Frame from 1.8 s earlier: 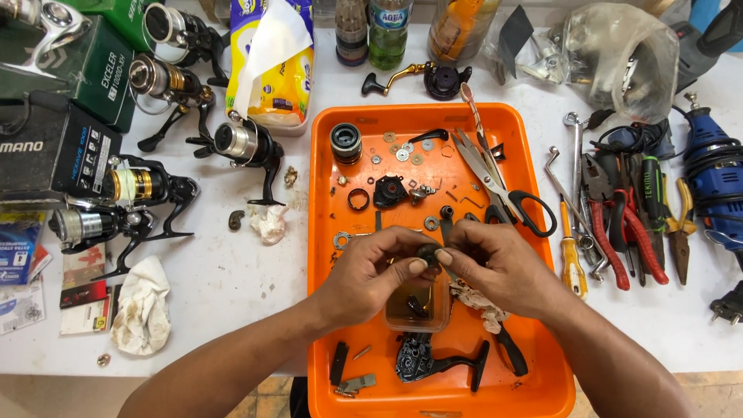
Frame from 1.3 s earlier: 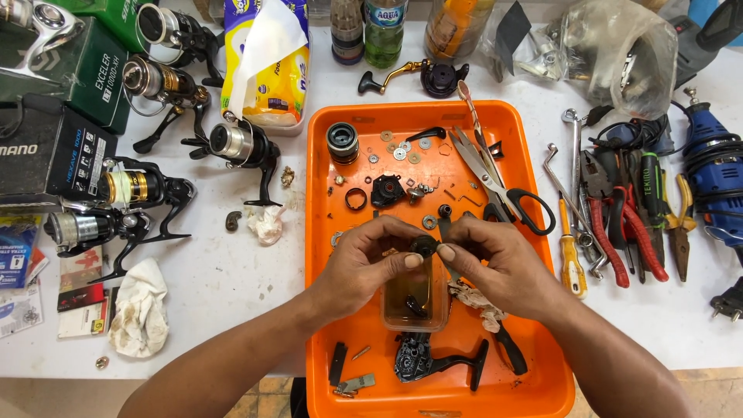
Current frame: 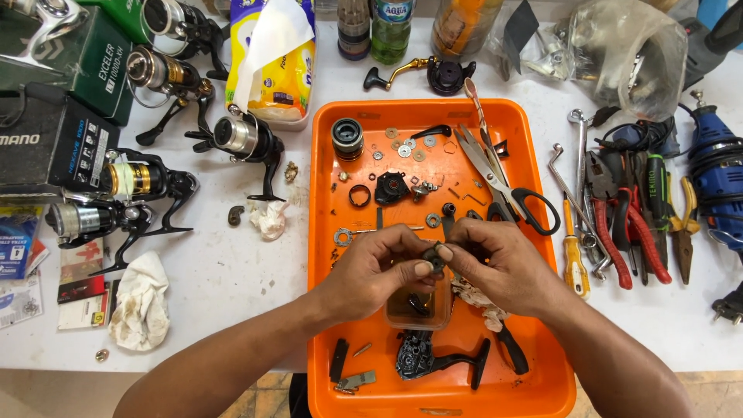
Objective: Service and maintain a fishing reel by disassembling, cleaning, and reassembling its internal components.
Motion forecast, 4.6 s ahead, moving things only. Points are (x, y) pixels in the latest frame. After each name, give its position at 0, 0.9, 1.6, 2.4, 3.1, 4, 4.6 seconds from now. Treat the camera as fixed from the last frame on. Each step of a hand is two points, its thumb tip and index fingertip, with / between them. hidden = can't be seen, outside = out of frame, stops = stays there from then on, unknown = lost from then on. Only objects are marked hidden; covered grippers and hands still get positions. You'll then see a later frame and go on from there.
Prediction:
small dark round reel gear: (433, 259) (427, 253) (424, 245) (427, 249) (432, 260) (422, 242) (427, 250)
small dark sandpaper strip: hidden hidden (459, 261) hidden hidden (453, 281) (458, 274)
left hand: (429, 267)/(437, 255) (420, 259)/(431, 251) (416, 251)/(424, 240) (420, 253)/(430, 243) (426, 266)/(437, 254) (415, 249)/(424, 235) (419, 260)/(427, 244)
right hand: (445, 246)/(453, 264) (443, 250)/(453, 268) (455, 239)/(453, 259) (445, 249)/(441, 259) (445, 250)/(449, 265) (454, 271)/(449, 279) (466, 277)/(474, 277)

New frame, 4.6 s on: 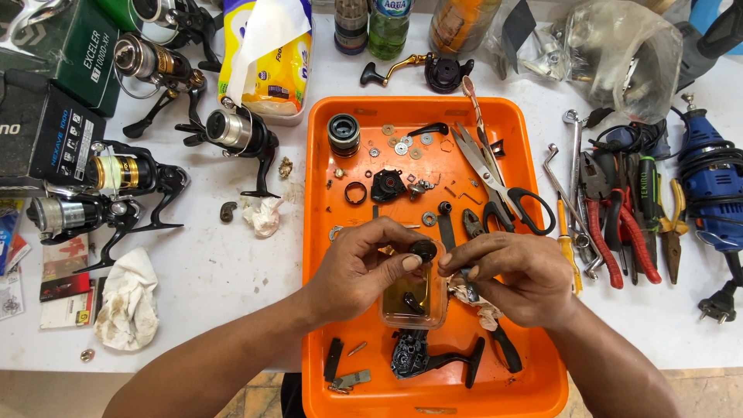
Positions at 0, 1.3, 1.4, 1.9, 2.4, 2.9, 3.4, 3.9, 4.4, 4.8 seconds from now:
left hand: (415, 259)/(423, 243) (422, 260)/(429, 248) (424, 260)/(430, 248) (423, 261)/(431, 247) (426, 268)/(433, 252) (425, 266)/(433, 254) (423, 264)/(434, 256) (427, 266)/(436, 260) (425, 266)/(434, 260) (422, 260)/(433, 254)
right hand: (463, 277)/(472, 277) (441, 256)/(440, 248) (443, 254)/(443, 244) (444, 250)/(439, 239) stops

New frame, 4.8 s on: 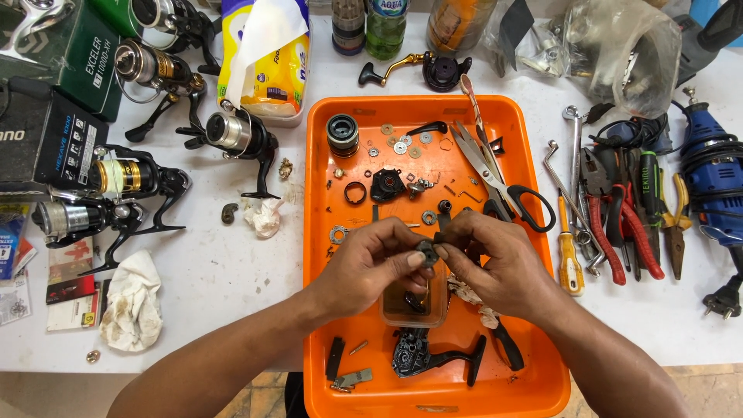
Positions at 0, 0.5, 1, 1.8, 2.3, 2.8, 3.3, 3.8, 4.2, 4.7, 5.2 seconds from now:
small dark round reel gear: (426, 252) (428, 255) (427, 255) (430, 253) (385, 186) (395, 188) (408, 254) (411, 283) (409, 279) (404, 278) hidden
small dark sandpaper strip: hidden hidden hidden hidden hidden hidden (445, 263) (438, 262) (428, 261) hidden hidden
left hand: (420, 260)/(432, 254) (422, 263)/(433, 255) (423, 263)/(432, 253) (424, 261)/(433, 251) (374, 197)/(379, 184) (387, 198)/(391, 183) (403, 257)/(412, 243) (408, 292)/(412, 275) (409, 286)/(411, 274) (403, 284)/(406, 269) (389, 288)/(393, 284)
right hand: (442, 245)/(441, 241) (441, 246)/(440, 242) (442, 245)/(442, 241) (444, 245)/(444, 242) (446, 240)/(441, 230) (410, 222)/(421, 219) (462, 260)/(464, 256) (462, 258)/(435, 253) (436, 265)/(430, 259) (420, 286)/(426, 282) (420, 284)/(431, 277)

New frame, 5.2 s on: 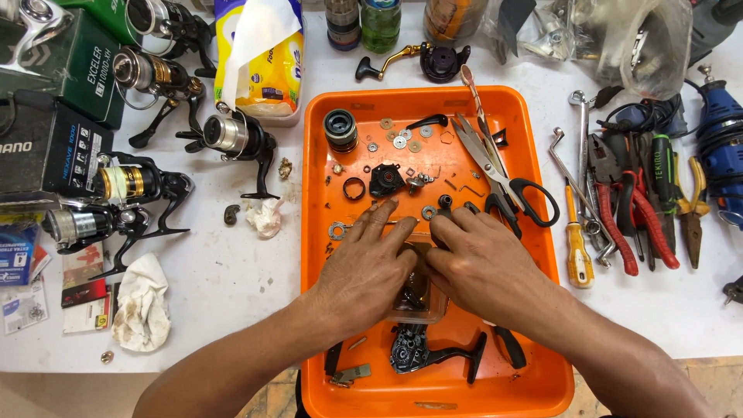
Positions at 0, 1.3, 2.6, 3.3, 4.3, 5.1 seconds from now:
small dark round reel gear: hidden (415, 265) (420, 257) hidden (406, 248) (408, 244)
small dark sandpaper strip: hidden (449, 265) (429, 251) (440, 239) hidden hidden
left hand: (394, 273)/(398, 269) (414, 267)/(420, 256) (414, 257)/(424, 251) (406, 249)/(412, 249) (402, 257)/(416, 218) (405, 245)/(411, 226)
right hand: (426, 268)/(437, 261) (464, 259)/(457, 268) (434, 251)/(428, 250) (453, 235)/(447, 236) (430, 255)/(424, 256) (438, 251)/(423, 250)

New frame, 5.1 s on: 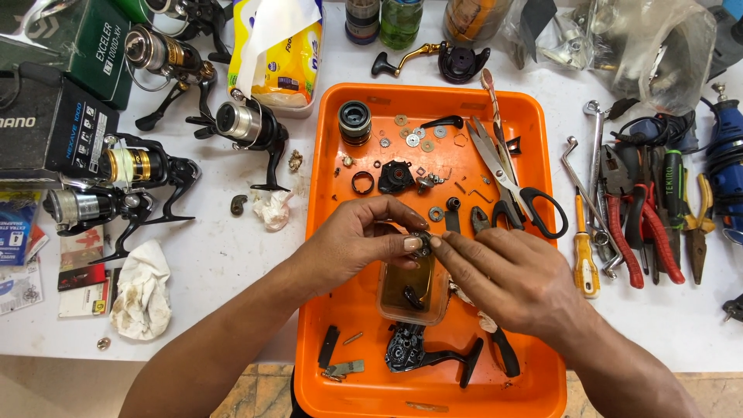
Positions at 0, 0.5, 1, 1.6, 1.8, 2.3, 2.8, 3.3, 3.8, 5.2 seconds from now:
small dark round reel gear: (420, 244) (425, 251) (425, 254) (430, 247) stops
small dark sandpaper strip: hidden (444, 238) (441, 242) (440, 234) (445, 237) (444, 240) hidden hidden hidden (460, 248)
left hand: (417, 245)/(423, 226) (419, 255)/(428, 219) (422, 261)/(433, 222) (425, 255)/(431, 228) (425, 258)/(427, 233) (431, 257)/(433, 228) (434, 257)/(437, 237) (435, 261)/(440, 244) (436, 261)/(438, 242) (431, 259)/(440, 239)
right hand: (452, 253)/(436, 251) (467, 248)/(450, 246) (456, 246)/(440, 242) (459, 242)/(445, 238) (461, 247)/(450, 233) (452, 242)/(452, 233) (446, 243)/(448, 241) (445, 247)/(448, 245) (452, 251)/(454, 249) (466, 252)/(466, 246)

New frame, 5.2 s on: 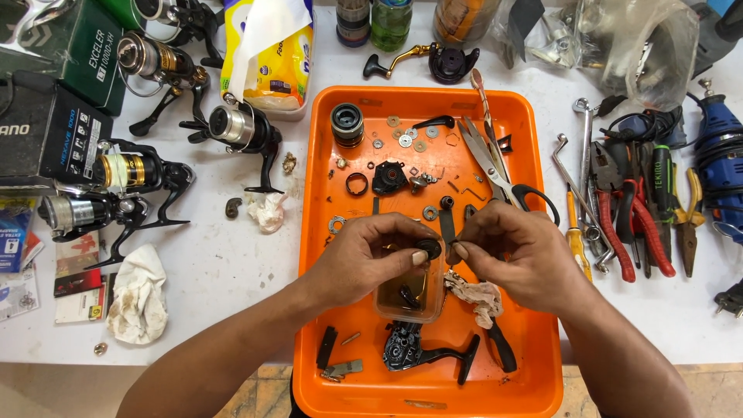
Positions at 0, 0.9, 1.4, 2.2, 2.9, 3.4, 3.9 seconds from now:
left hand: (425, 260)/(434, 240) (430, 266)/(433, 250) (432, 265)/(437, 248) (434, 270)/(443, 253) (432, 269)/(443, 248) (433, 277)/(440, 256) (431, 273)/(442, 256)
right hand: (460, 253)/(460, 246) (444, 248)/(443, 240) (450, 249)/(447, 241) (451, 254)/(453, 250) (453, 255)/(458, 249) (447, 255)/(449, 251) (447, 253)/(447, 247)

